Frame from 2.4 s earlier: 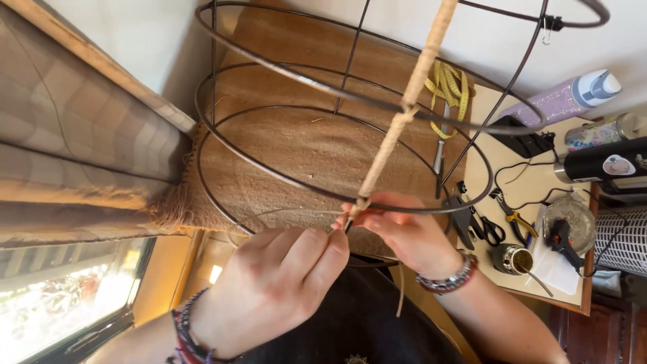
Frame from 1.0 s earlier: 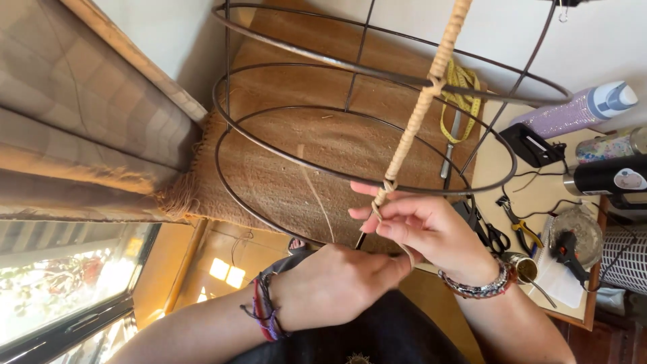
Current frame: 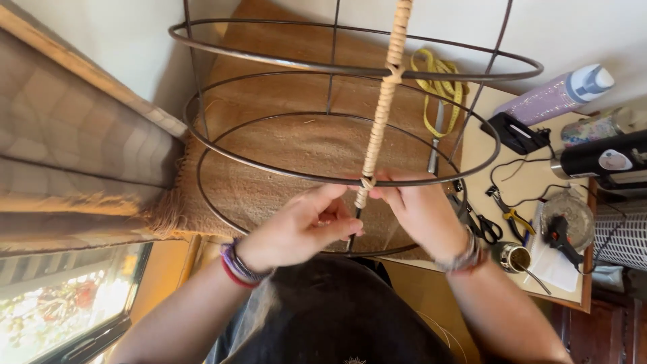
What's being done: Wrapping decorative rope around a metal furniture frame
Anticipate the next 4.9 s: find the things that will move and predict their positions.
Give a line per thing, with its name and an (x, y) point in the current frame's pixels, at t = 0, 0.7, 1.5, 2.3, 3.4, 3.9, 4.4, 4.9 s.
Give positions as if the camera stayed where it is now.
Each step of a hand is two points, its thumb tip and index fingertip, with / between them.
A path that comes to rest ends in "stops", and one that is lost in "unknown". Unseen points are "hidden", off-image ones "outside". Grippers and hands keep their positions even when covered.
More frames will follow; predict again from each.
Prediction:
tan decorative rope: (361, 199) (333, 189) (322, 229) (362, 222) (356, 210) (348, 199) (370, 218) (367, 214)
left hand: (354, 223)/(367, 181) (328, 219)/(322, 212) (292, 211)/(260, 244) (317, 308)/(322, 306) (354, 235)/(356, 219) (349, 216)/(327, 215) (322, 332)/(274, 339) (357, 234)/(371, 201)
right hand: (375, 178)/(377, 192) (347, 210)/(336, 203) (355, 209)/(341, 212) (360, 226)/(330, 226) (337, 198)/(354, 206) (368, 239)/(340, 238) (369, 225)/(340, 216) (399, 226)/(391, 234)

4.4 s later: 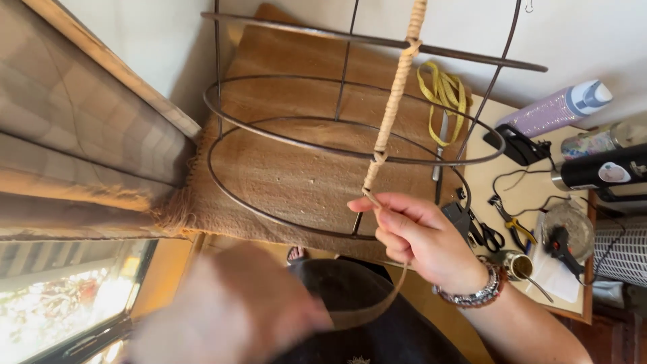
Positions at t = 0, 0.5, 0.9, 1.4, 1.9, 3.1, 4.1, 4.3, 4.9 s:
tan decorative rope: (380, 208) (376, 205) (356, 190) (365, 188) (355, 190) (383, 195) (384, 183) (391, 185) (371, 169)
left hand: (331, 316)/(284, 322) (366, 224)/(381, 193) (356, 196)/(372, 176) (329, 211)/(333, 208) (339, 214)/(356, 243) (376, 209)/(389, 200) (377, 182)/(383, 176) (376, 182)/(384, 180) (385, 178)/(364, 178)
right hand: (379, 215)/(351, 207) (406, 218)/(399, 226) (357, 171)/(374, 181) (366, 195)/(350, 198) (357, 199)/(353, 203) (399, 205)/(396, 217) (415, 185)/(446, 215) (419, 195)/(455, 225) (371, 170)/(381, 162)

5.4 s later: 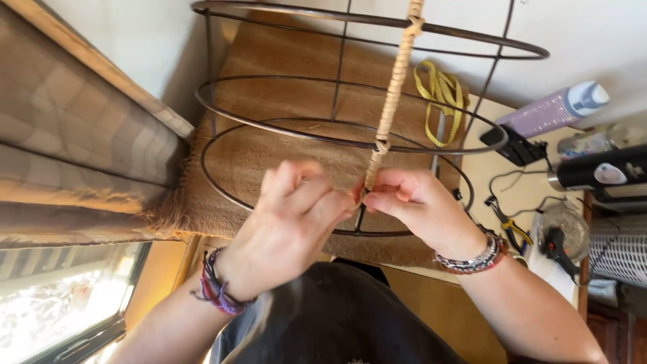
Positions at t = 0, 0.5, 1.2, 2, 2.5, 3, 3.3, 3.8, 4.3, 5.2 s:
tan decorative rope: (367, 188) (339, 190) (377, 193) (371, 185) (372, 189) (357, 200) (374, 194) (370, 198) (365, 192) (356, 208)
left hand: (346, 210)/(349, 203) (330, 200)/(291, 211) (363, 230)/(355, 210) (350, 189)/(359, 181) (315, 207)/(326, 206) (358, 253)/(370, 246) (363, 239)/(362, 237) (350, 223)/(355, 176) (345, 201)/(339, 204) (358, 240)/(356, 254)
right hand: (363, 200)/(351, 198) (365, 197)/(353, 196) (377, 208)/(359, 213) (340, 174)/(363, 186) (359, 220)/(361, 223) (377, 222)/(365, 230) (376, 206)/(378, 215) (391, 196)/(393, 201) (375, 193)/(384, 180) (379, 226)/(371, 232)

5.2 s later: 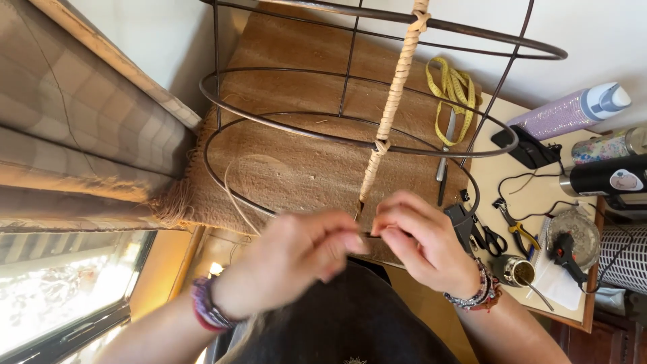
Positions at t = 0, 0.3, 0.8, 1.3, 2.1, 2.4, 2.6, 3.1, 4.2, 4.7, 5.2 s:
tan decorative rope: (360, 208) (376, 205) (369, 200) (364, 198) (373, 203) (375, 203) (375, 196) (372, 204) (367, 207) (367, 218) (383, 205)
left hand: (361, 242)/(358, 255) (387, 303)/(392, 270) (352, 212)/(365, 170) (353, 201)/(366, 188) (371, 325)/(388, 300) (355, 216)/(361, 170) (362, 219)/(363, 179) (359, 208)/(372, 201) (327, 222)/(292, 241) (364, 267)/(397, 255) (385, 222)/(381, 156)
right hand: (382, 227)/(375, 233) (380, 216)/(374, 223) (403, 185)/(407, 196) (357, 186)/(370, 195) (380, 232)/(378, 228) (399, 236)/(393, 236) (417, 221)/(390, 222) (371, 191)/(365, 201) (368, 224)/(390, 216) (390, 225)/(397, 257) (385, 223)/(390, 228)

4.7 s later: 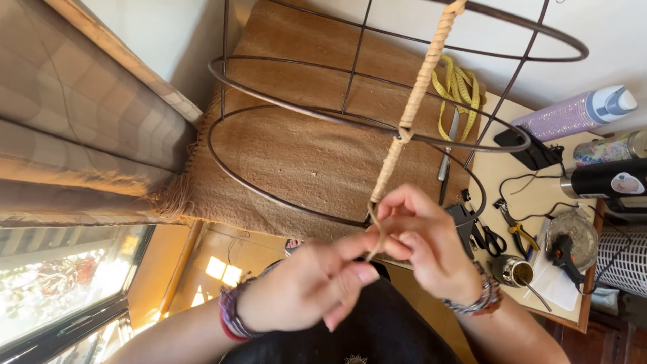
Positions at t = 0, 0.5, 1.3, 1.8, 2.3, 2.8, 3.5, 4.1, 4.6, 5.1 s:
tan decorative rope: (376, 220) (392, 207) (383, 211) (373, 200) (392, 219) (388, 215) (379, 202) (379, 210) (383, 214) (377, 209)
left hand: (374, 271)/(406, 259) (396, 225)/(394, 158) (369, 223)/(374, 213) (355, 216)/(351, 214) (387, 293)/(417, 247) (373, 225)/(372, 186) (376, 217)/(354, 211) (368, 305)/(388, 290) (367, 227)/(367, 195) (367, 215)/(381, 206)
right hand: (400, 228)/(404, 260) (394, 226)/(398, 231) (371, 194)/(385, 208) (381, 229)/(382, 206) (382, 227)/(402, 229) (417, 219)/(401, 218) (381, 182)/(382, 179) (389, 225)/(378, 227) (424, 226)/(409, 236) (375, 204)/(372, 220)

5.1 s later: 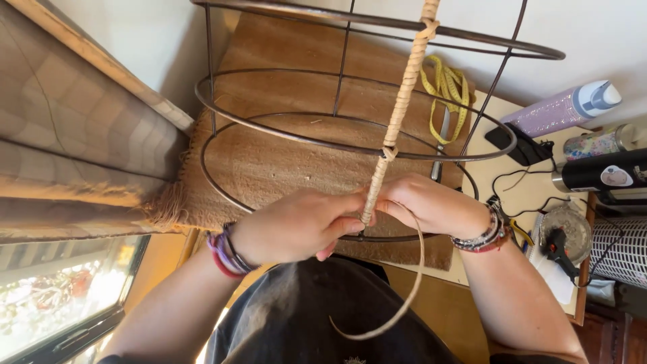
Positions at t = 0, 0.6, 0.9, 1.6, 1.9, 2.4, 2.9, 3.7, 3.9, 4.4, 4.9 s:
tan decorative rope: (370, 212) (374, 211) (378, 231) (372, 218) (368, 218) (368, 216) (368, 232) (370, 218) (375, 231) (370, 224) (360, 222)
left hand: (360, 218)/(374, 209) (355, 253)/(356, 236) (353, 293)/(377, 291) (361, 234)/(370, 205) (357, 222)/(366, 211) (342, 247)/(351, 241) (333, 247)/(369, 211) (362, 239)/(347, 239) (360, 243)/(334, 244) (355, 227)/(367, 217) (348, 240)/(340, 229)
right hand: (368, 207)/(366, 224) (361, 243)/(356, 217) (392, 244)/(391, 258) (390, 209)/(374, 220) (376, 205)/(366, 212) (359, 239)/(357, 222) (381, 247)/(379, 250) (392, 239)/(372, 230) (413, 250)/(392, 245) (369, 197)/(365, 209) (385, 263)/(370, 233)

